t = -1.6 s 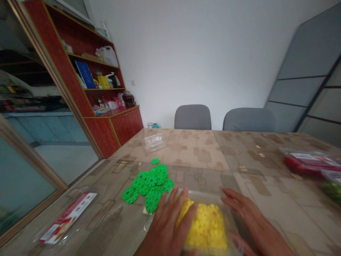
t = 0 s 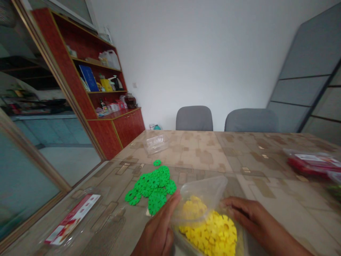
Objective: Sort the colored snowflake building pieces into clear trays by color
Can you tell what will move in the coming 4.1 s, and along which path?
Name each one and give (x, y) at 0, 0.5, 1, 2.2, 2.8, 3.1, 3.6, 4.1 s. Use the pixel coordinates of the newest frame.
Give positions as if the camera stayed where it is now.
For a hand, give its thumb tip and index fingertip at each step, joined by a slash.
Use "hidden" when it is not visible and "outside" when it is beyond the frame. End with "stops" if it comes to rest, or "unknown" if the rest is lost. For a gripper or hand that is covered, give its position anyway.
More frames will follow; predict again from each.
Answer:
clear plastic tray: (209, 229) (207, 223) (200, 219) (138, 168) (129, 159) (123, 151) (159, 140) (181, 142)
plain clear plastic lid: (199, 201) (107, 191) (73, 233) (83, 223) stops
bunch of yellow snowflake pieces: (209, 229) (208, 225) (202, 221) (143, 171) (143, 179) stops
left hand: (167, 223)/(178, 199) (91, 185)/(90, 179) (81, 206)/(91, 200) (127, 172)/(131, 157) (120, 170)/(120, 152) (108, 156)/(107, 150) (148, 137)/(150, 138) (178, 138)/(176, 139)
right hand: (223, 211)/(221, 222) (225, 221)/(228, 230) (212, 208)/(218, 220) (155, 201)/(163, 175) (165, 174)/(166, 164) (168, 170)/(164, 166) (197, 174)/(193, 177) (199, 178)/(195, 180)

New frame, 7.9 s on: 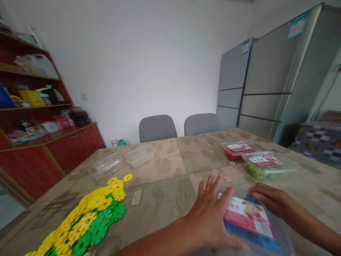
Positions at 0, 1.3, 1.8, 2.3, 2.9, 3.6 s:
clear plastic tray: (250, 225) outside outside outside outside outside
clear lid with pink and white label: (249, 215) outside outside outside outside outside
bunch of blue snowflake pieces: (250, 231) (142, 254) outside outside outside outside
left hand: outside/(233, 189) outside/(125, 241) outside/(106, 236) outside/(117, 226) (117, 254)/(113, 251) (116, 254)/(112, 251)

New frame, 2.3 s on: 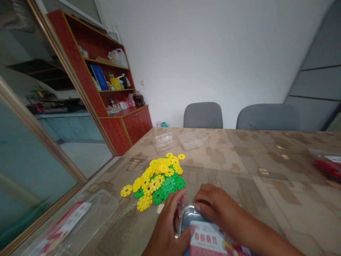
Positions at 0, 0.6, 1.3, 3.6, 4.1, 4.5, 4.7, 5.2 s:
clear plastic tray: (208, 238) (208, 238) (203, 235) (215, 239) (216, 238) (216, 239) (214, 238) (207, 236)
clear lid with pink and white label: (208, 236) (206, 235) (201, 234) (222, 234) (225, 232) (224, 236) (223, 235) (207, 230)
bunch of blue snowflake pieces: (198, 233) (192, 243) (187, 241) (217, 244) (219, 243) (220, 244) (216, 246) (202, 239)
left hand: (188, 227)/(184, 194) (193, 219)/(184, 213) (194, 219)/(185, 212) outside outside outside (186, 217)/(183, 190) (193, 222)/(188, 203)

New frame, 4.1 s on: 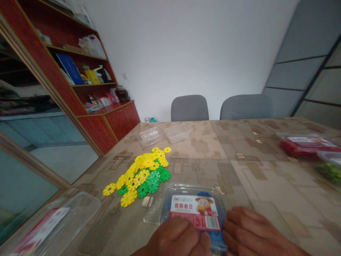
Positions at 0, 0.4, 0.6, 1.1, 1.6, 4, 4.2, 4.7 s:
clear plastic tray: (194, 219) (194, 220) (193, 220) (186, 219) (194, 212) (195, 205) (186, 203) (148, 172)
clear lid with pink and white label: (194, 213) (193, 215) (191, 215) (176, 213) (180, 205) (40, 233) outside outside
bunch of blue snowflake pieces: (196, 223) (197, 224) (195, 226) (186, 224) (193, 219) (200, 206) (191, 202) (152, 172)
left hand: (203, 239)/(206, 241) (197, 244)/(197, 246) (169, 206)/(166, 182) (174, 208)/(171, 193) (167, 204)/(180, 199) (64, 197)/(68, 190) (109, 197)/(123, 186) (126, 164)/(135, 154)

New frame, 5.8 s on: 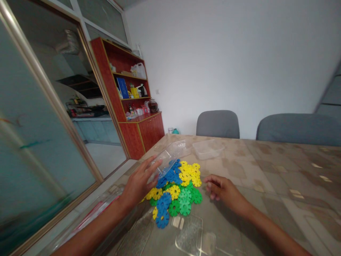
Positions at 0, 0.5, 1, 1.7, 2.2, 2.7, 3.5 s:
clear plastic tray: (164, 164) (203, 162) (251, 157) (246, 156) stops
bunch of blue snowflake pieces: (167, 188) (167, 181) stops
left hand: (155, 175)/(161, 162) (190, 158)/(183, 151) (198, 177)/(192, 161) outside/(286, 229) outside outside outside
right hand: (206, 184)/(203, 186) (224, 174)/(218, 172) (268, 162)/(269, 165) outside unknown

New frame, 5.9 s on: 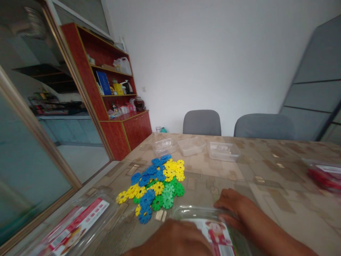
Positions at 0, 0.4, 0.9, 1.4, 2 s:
labelled clear box of lime green pieces: (209, 235) (204, 235) (195, 234) (192, 228) (194, 228)
left hand: (205, 255)/outside (179, 215)/(180, 213) (180, 216)/(182, 212) (179, 216)/(180, 211) (182, 211)/(183, 212)
right hand: (220, 215)/(221, 222) (215, 213)/(212, 216) (203, 211)/(201, 214) (206, 217)/(203, 215) (199, 211)/(205, 215)

